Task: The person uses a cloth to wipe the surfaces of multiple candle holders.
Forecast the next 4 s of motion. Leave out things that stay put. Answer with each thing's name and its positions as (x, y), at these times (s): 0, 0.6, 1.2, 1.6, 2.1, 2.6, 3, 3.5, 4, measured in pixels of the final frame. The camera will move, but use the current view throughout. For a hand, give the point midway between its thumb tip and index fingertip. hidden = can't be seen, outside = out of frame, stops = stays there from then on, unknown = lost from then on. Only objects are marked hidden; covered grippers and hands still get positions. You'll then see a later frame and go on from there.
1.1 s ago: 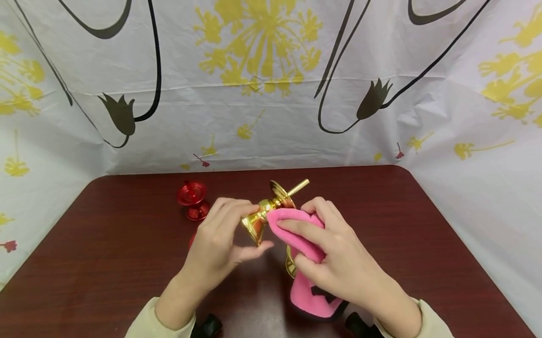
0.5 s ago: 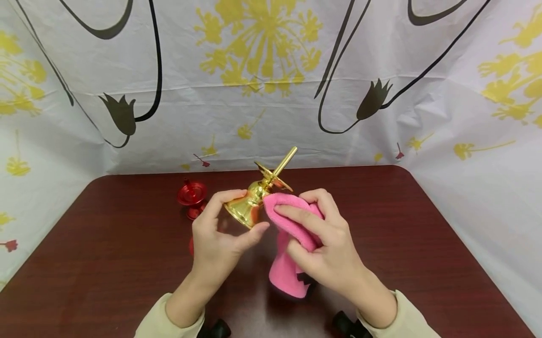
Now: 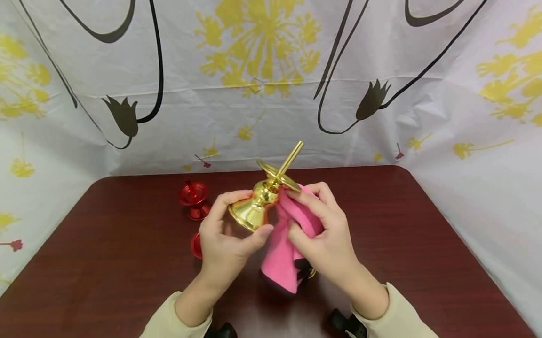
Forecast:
gold candle holder: (267, 192) (272, 202) (273, 213) (273, 202) (285, 195) (293, 196) (297, 197) (300, 196) (294, 196)
pink cloth with black trim: (288, 240) (293, 251) (310, 258) (327, 253) (371, 235) (394, 233) (407, 236) (406, 244) (406, 244)
left hand: (266, 208) (271, 215) (278, 221) (280, 211) (291, 202) (296, 201) stops
right hand: (292, 209) (290, 215) (296, 223) (313, 219) (360, 200) (381, 196) (390, 205) (385, 219) (384, 220)

